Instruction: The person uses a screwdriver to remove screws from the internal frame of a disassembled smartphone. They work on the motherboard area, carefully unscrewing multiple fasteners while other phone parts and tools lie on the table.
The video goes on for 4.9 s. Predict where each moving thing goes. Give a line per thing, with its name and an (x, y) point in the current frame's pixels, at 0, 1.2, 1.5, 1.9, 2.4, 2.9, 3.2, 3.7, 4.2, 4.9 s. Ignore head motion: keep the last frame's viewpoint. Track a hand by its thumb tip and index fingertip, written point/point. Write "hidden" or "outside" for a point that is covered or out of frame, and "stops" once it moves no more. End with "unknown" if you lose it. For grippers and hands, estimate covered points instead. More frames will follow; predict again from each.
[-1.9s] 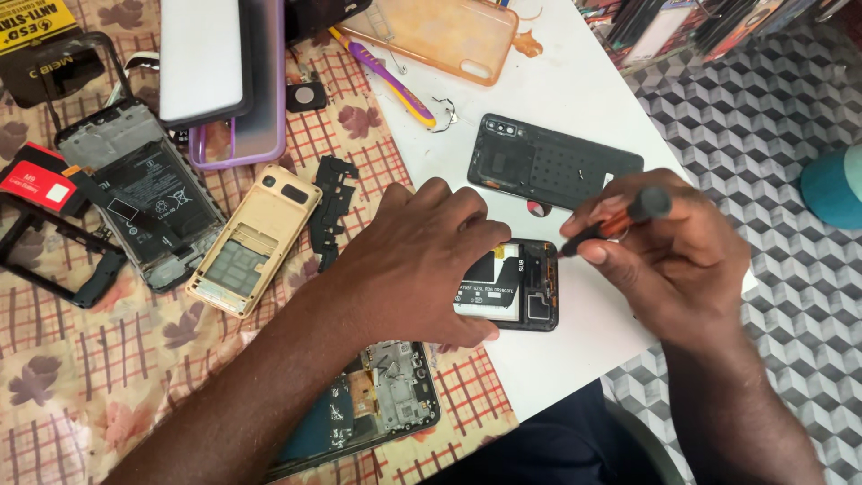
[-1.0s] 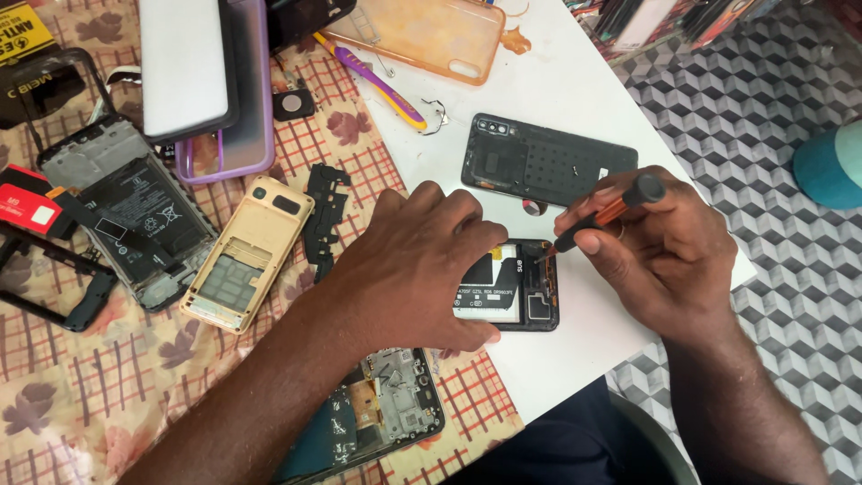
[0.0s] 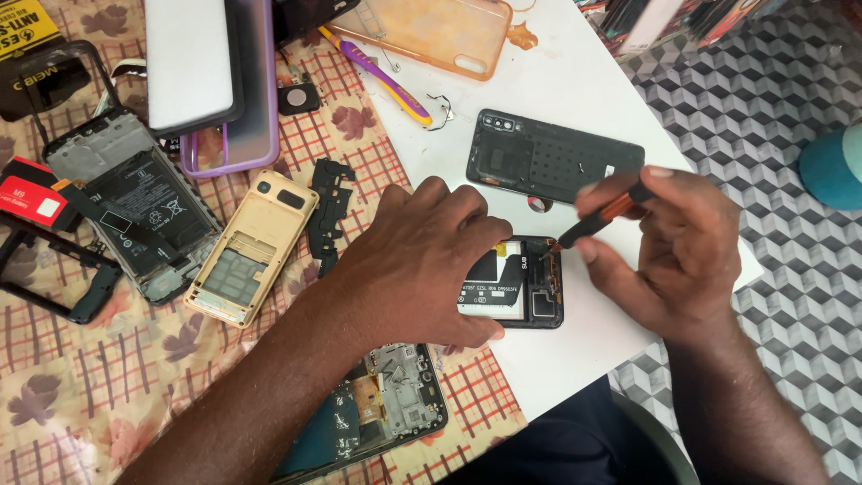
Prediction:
right hand: (583, 242)/(649, 173) (578, 246)/(678, 180) (581, 243)/(667, 182) (583, 253)/(655, 192) (583, 252)/(660, 195) (586, 258)/(654, 197) (574, 260)/(655, 199) (578, 256)/(659, 189) (577, 253)/(656, 190) (583, 248)/(661, 190)

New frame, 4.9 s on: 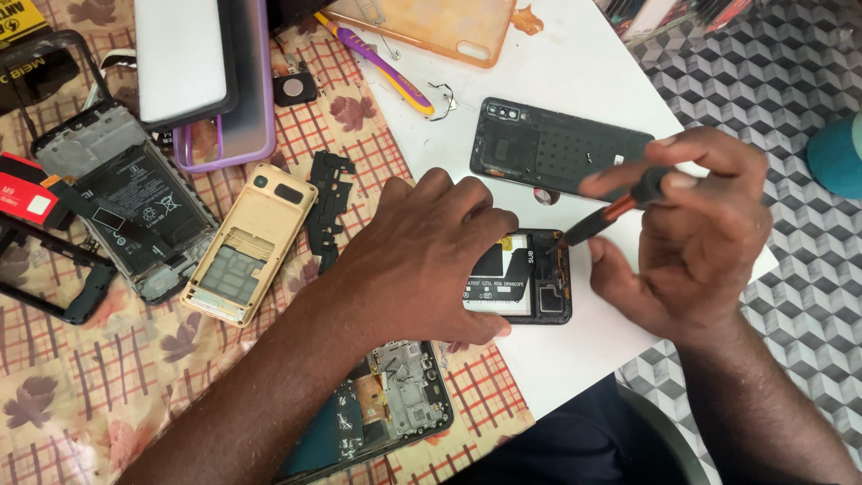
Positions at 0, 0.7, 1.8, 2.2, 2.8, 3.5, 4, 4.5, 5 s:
orange and black screwdriver: (614, 212) (608, 204) (616, 204) (613, 205) (620, 201) (610, 175) (638, 217) (545, 238) (529, 240)
left hand: (493, 344)/(503, 230) (490, 345)/(502, 228) (490, 345)/(504, 228) (490, 345)/(505, 227) (490, 347)/(506, 231) (489, 345)/(506, 229) (487, 343)/(500, 231) (491, 344)/(489, 232) (492, 337)/(474, 226)
right hand: (585, 238)/(666, 178) (593, 233)/(666, 174) (579, 241)/(682, 169) (594, 232)/(678, 166) (585, 233)/(670, 159) (601, 196)/(673, 107) (651, 212)/(742, 130) (536, 275)/(518, 225) (542, 268)/(513, 199)

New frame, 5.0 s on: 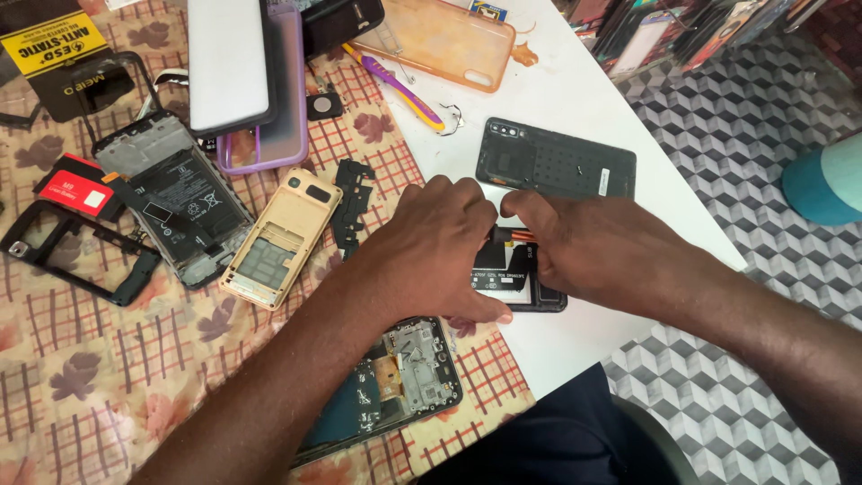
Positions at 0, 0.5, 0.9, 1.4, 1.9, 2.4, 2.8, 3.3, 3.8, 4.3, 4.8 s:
opened black smartphone with white battery: (496, 267) (492, 264) (491, 264) (493, 267) (557, 201) (550, 138) (551, 128) (559, 132) (564, 125) (561, 123) (557, 120)
orange and black screwdriver: (528, 236) (531, 230) (524, 231) (581, 214) (623, 181) (723, 117) (693, 136) (682, 144) (682, 145) (683, 148) (675, 143)
left hand: (494, 323)/(478, 223) (493, 324)/(470, 233) (492, 324)/(475, 223) (479, 326)/(489, 219) (523, 200)/(546, 163) (529, 159)/(524, 138) (530, 154)/(522, 130) (536, 161)/(527, 133) (543, 156)/(531, 131) (539, 157)/(526, 133) (536, 154)/(521, 133)
right hand: (540, 261)/(514, 199) (540, 252)/(515, 202) (539, 253)/(510, 199) (559, 255)/(556, 201) (589, 208)/(599, 190) (724, 99)/(680, 113) (694, 137)/(725, 118) (669, 148)/(715, 150) (668, 147)/(715, 150) (667, 149)/(717, 153) (666, 151)/(710, 157)

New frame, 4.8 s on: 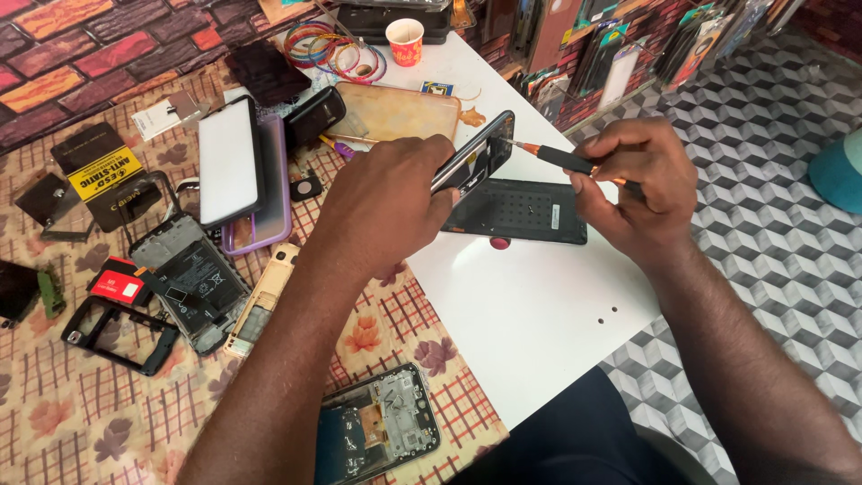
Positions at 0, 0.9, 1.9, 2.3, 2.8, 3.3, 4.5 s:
opened black smartphone with white battery: (462, 164) (460, 157) (458, 153) (457, 150) (465, 147) (465, 148) (508, 131)
left hand: (449, 196)/(434, 181) (447, 191)/(432, 169) (444, 189)/(429, 166) (442, 186)/(430, 160) (446, 185)/(431, 161) (448, 186)/(434, 158) (454, 178)/(462, 157)
right hand: (574, 171)/(607, 170) (563, 170)/(577, 159) (565, 170)/(581, 154) (558, 183)/(578, 163) (571, 166)/(580, 164) (569, 172)/(595, 162) (597, 187)/(604, 189)

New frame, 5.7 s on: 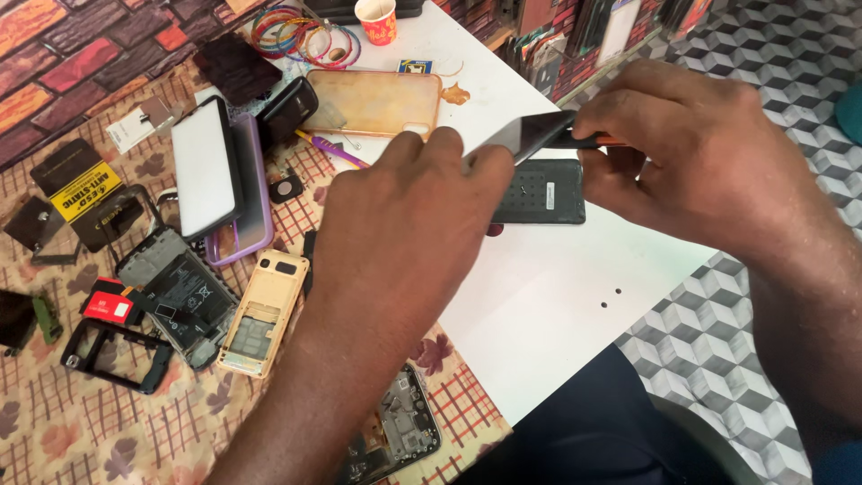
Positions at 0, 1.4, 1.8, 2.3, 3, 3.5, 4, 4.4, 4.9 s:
opened black smartphone with white battery: (505, 143) (452, 297) (450, 303) (480, 298) (486, 308) (481, 313) (467, 330) (495, 332) (521, 297)
orange and black screwdriver: (599, 139) (578, 247) (595, 247) (601, 235) (603, 245) (608, 230) (596, 232) (590, 237) (599, 233)
left hand: (456, 194)/(461, 183) (443, 311)/(450, 264) (439, 310)/(460, 259) (472, 350)/(501, 252) (504, 339)/(557, 313) (557, 344)/(483, 241) (534, 361)/(478, 246) (530, 326)/(477, 245) (563, 311)/(499, 183)
right hand: (583, 159)/(592, 131) (560, 262)/(564, 237) (583, 248)/(580, 219) (590, 244)/(591, 200) (591, 243)/(590, 214) (597, 236)/(603, 228) (581, 244)/(583, 235) (576, 248)/(580, 241) (585, 244)/(588, 238)

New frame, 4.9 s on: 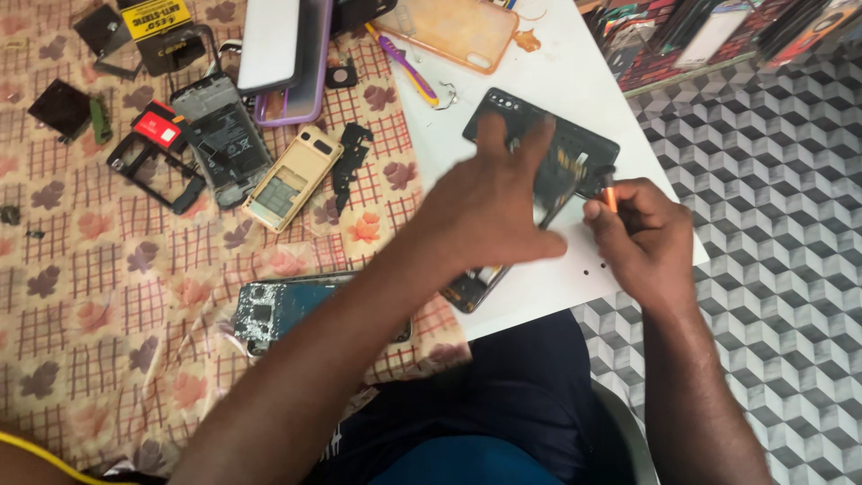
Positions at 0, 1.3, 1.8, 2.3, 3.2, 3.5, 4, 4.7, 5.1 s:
opened black smartphone with white battery: (519, 229) (433, 208) (439, 214) (432, 206) stops
orange and black screwdriver: (609, 199) (498, 305) (578, 197) (570, 197) (557, 196) (550, 190) (512, 178) (518, 166) (514, 168)
left hand: (550, 251)/(537, 118) (421, 251)/(481, 163) (425, 252)/(485, 153) (419, 244)/(475, 179) stops
right hand: (593, 205)/(597, 202) (474, 315)/(482, 299) (555, 186)/(554, 195) (529, 205)/(621, 137) (525, 208)/(574, 158) (520, 205)/(570, 145) (510, 204)/(507, 136) (498, 186)/(528, 121) (505, 191)/(531, 124)

